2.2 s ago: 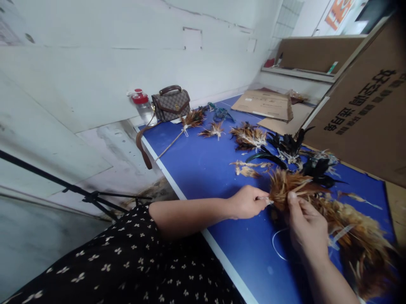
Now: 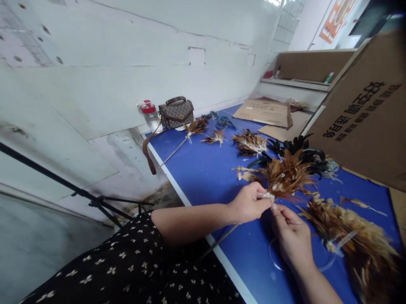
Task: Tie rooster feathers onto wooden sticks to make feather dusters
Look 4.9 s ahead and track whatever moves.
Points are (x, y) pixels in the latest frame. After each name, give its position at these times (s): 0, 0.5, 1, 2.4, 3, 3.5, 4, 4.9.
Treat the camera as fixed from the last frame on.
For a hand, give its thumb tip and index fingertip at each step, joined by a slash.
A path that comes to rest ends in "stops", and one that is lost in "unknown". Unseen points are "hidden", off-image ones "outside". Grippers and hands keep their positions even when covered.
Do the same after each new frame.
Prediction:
feather duster with brown and black feathers on a wooden stick: (285, 180) (290, 182) (288, 184) (291, 194) (281, 180) (280, 179) (290, 182) (289, 185)
left hand: (277, 201)/(265, 195) (284, 204)/(267, 197) (279, 207)/(266, 203) (269, 215)/(269, 213) (270, 197)/(264, 197) (271, 197)/(264, 195) (283, 201)/(270, 203) (276, 195)/(263, 203)
right hand: (272, 205)/(266, 208) (276, 206)/(274, 205) (276, 204)/(273, 207) (276, 207)/(278, 216) (278, 204)/(277, 206) (275, 204)/(273, 209) (275, 204)/(272, 209) (275, 206)/(275, 203)

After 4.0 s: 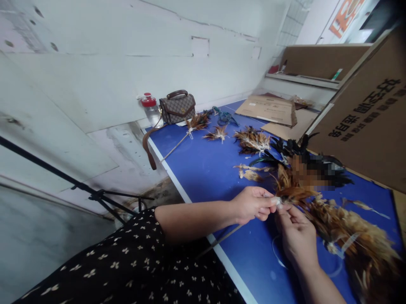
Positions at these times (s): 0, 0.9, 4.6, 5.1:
feather duster with brown and black feathers on a wooden stick: (295, 183) (294, 185) (319, 189) (339, 184)
left hand: (287, 203)/(273, 204) (280, 196)/(266, 203) (295, 215)/(287, 201) (307, 208)/(290, 204)
right hand: (278, 205)/(275, 209) (278, 207)/(278, 203) (294, 204)/(288, 209) (303, 208)/(293, 209)

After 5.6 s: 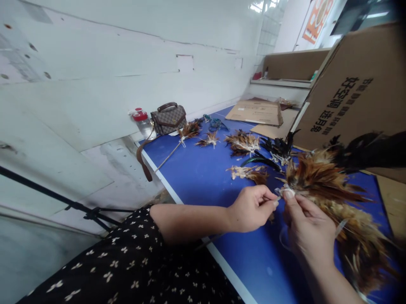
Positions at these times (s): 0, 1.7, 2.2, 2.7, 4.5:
feather duster with brown and black feathers on a wooden stick: (311, 177) (324, 177) (324, 175) (324, 175) (316, 178)
left hand: (287, 208)/(275, 202) (297, 212)/(275, 202) (287, 202)/(277, 212) (286, 205)/(270, 205) (243, 174)/(243, 176)
right hand: (284, 193)/(282, 194) (291, 193)/(284, 191) (292, 196)/(289, 201) (291, 194)/(289, 197) (297, 195)/(304, 214)

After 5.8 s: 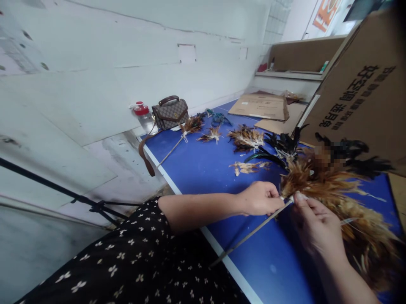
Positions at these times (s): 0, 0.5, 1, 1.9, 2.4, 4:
feather duster with brown and black feathers on a wooden stick: (314, 180) (309, 179) (306, 178) (299, 172) (278, 153) (287, 160)
dark brown feather bunch with white string: (371, 268) (371, 268) (371, 268) (371, 268) (371, 268) (300, 185)
left hand: (284, 207)/(277, 204) (280, 203)/(272, 194) (284, 207)/(276, 198) (285, 198)/(275, 197) (268, 181)/(262, 178) (274, 186)/(266, 183)
right hand: (294, 194)/(295, 207) (290, 195)/(290, 206) (287, 193)/(289, 209) (285, 192)/(283, 192) unknown

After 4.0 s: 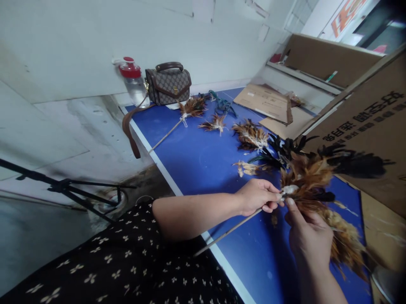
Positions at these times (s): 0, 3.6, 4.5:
feather duster with brown and black feathers on a wooden stick: (304, 176) (295, 190) (296, 209)
dark brown feather bunch with white string: (311, 203) (302, 189) (302, 211)
left hand: (285, 199)/(278, 195) (280, 212)/(276, 213) (279, 215)/(278, 218)
right hand: (288, 200)/(289, 203) (292, 198)/(294, 199) (285, 192)/(284, 198)

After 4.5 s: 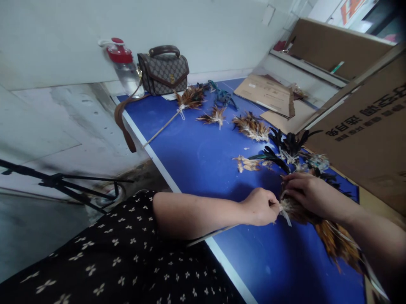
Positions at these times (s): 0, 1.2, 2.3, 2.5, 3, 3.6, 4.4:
feather duster with brown and black feathers on a wooden stick: (297, 205) (313, 161) (334, 170) (336, 170) (330, 180) (317, 176) (310, 174)
dark brown feather bunch with white string: (303, 208) (316, 179) hidden hidden hidden hidden hidden
left hand: (280, 211)/(279, 214) (297, 187)/(278, 187) (315, 197)/(298, 199) (311, 200)/(296, 199) (305, 200)/(292, 202) (285, 206)/(281, 211) (302, 203)/(281, 204)
right hand: (287, 188)/(284, 194) (283, 197)/(278, 200) (304, 197)/(301, 209) (311, 199)/(297, 205) (309, 200)/(302, 216) (292, 188)/(286, 201) (287, 190)/(287, 208)

